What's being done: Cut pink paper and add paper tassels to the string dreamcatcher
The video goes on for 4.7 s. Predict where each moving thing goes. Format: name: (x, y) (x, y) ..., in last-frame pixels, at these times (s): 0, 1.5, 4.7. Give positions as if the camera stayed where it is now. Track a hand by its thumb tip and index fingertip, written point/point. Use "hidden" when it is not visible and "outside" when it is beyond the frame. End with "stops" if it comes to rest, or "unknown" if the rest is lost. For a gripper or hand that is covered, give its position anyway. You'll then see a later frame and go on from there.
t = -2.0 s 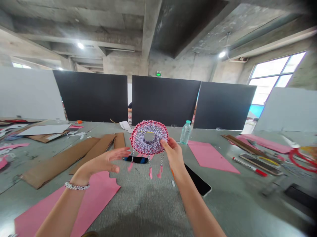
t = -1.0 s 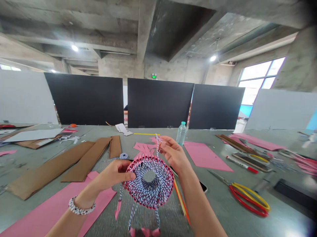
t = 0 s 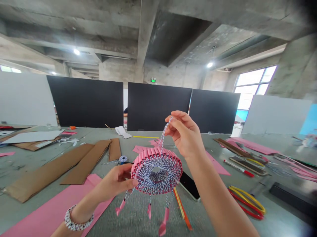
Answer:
pink and blue-white string dreamcatcher: (157, 172) (138, 193) (138, 193)
left hand: (139, 182)/(142, 177) (90, 189)/(93, 179) outside
right hand: (172, 119)/(174, 115) (191, 174)/(191, 181) unknown

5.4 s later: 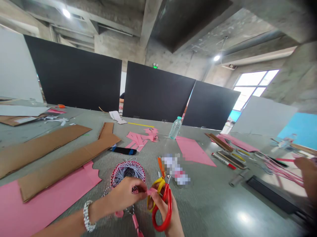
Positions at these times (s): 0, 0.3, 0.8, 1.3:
left hand: (146, 193)/(147, 195) (143, 203)/(147, 201) (146, 197)/(146, 205) (145, 207)/(147, 204)
right hand: (152, 191)/(153, 190) (154, 197)/(154, 198) (150, 198)/(149, 194) (147, 201)/(152, 197)

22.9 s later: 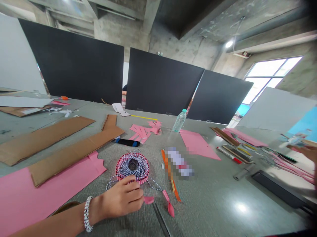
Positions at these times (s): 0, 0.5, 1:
left hand: (140, 197)/(141, 201) (141, 197)/(141, 201) (146, 203)/(146, 207)

